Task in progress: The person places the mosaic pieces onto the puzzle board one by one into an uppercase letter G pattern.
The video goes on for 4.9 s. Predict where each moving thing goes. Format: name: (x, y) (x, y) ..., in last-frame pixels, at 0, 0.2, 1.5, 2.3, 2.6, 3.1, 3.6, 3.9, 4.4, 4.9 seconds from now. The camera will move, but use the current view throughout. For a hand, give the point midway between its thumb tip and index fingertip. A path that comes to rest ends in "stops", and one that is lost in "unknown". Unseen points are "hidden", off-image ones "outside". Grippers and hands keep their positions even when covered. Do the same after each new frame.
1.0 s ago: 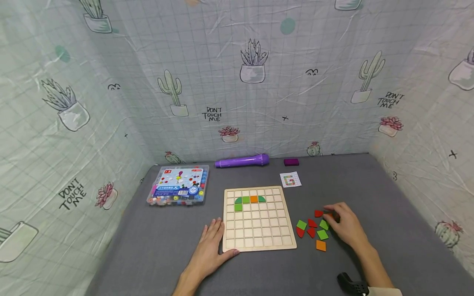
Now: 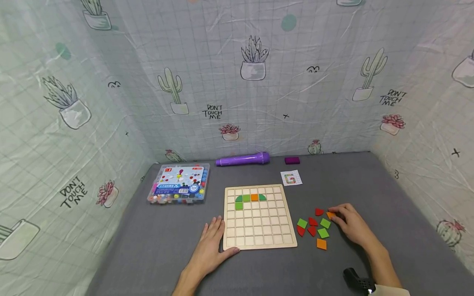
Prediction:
orange square tile: (331, 215) (332, 216) (298, 200) (263, 200) (252, 205) (240, 211) stops
right hand: (329, 216) (330, 217) (298, 200) (261, 200) (250, 204) (239, 209) (237, 212) (237, 213) (244, 211) (257, 211)

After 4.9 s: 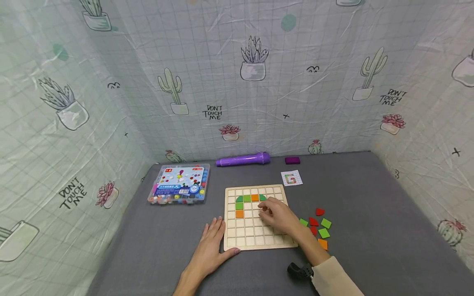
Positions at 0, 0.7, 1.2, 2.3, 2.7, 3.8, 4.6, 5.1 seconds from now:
green square tile: (304, 222) (304, 222) (304, 222) (303, 217) (291, 210) (249, 215) (239, 223) (239, 222)
right hand: (258, 212) (283, 216) (296, 221) (298, 219) (289, 213) (248, 216) (238, 222) (238, 223)

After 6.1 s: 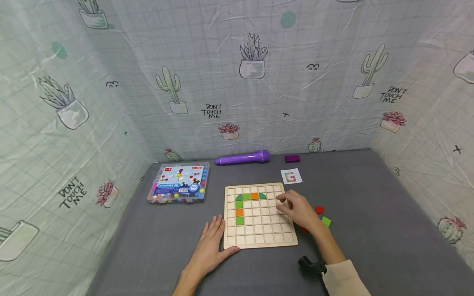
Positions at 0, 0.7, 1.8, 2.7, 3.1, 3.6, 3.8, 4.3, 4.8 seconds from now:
red quarter-circle tile: (320, 210) hidden (317, 205) (284, 204) (270, 204) (252, 214) (243, 222) (240, 228) (240, 230)
right hand: (275, 205) (309, 202) (314, 208) (284, 206) (270, 207) (251, 215) (243, 222) (238, 228) (238, 230)

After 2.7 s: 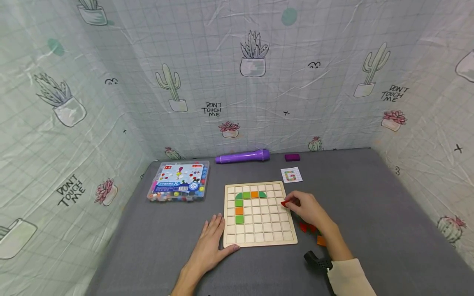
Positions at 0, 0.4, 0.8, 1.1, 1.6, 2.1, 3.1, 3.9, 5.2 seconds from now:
red quarter-circle tile: (284, 203) (270, 203) (252, 213) (243, 220) (240, 226) stops
right hand: (284, 204) (270, 206) (251, 214) (243, 221) (238, 226) (238, 229) (248, 223) (287, 213) (323, 220)

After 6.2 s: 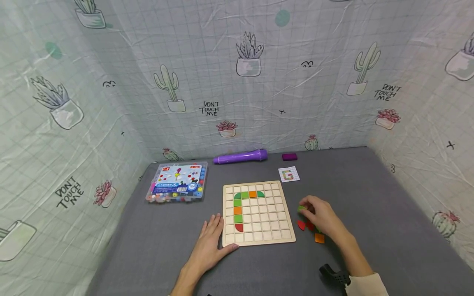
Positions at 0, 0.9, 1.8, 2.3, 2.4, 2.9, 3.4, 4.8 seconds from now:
green square tile: (301, 209) (257, 217) (247, 228) stops
right hand: (299, 210) (255, 218) (245, 227) (250, 221) (253, 219) (269, 216) (291, 219) (316, 240)

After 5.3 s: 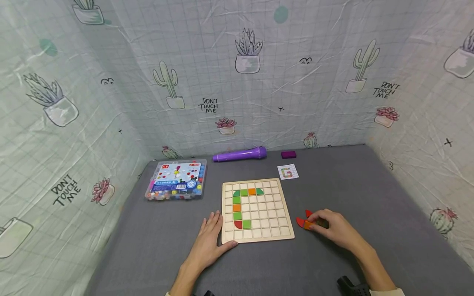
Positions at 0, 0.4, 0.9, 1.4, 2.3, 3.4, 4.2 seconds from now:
orange square tile: (308, 225) (291, 220) (267, 219) (257, 223) stops
right hand: (308, 227) (291, 221) (266, 219) (255, 222) (256, 223) (290, 215) (306, 212)

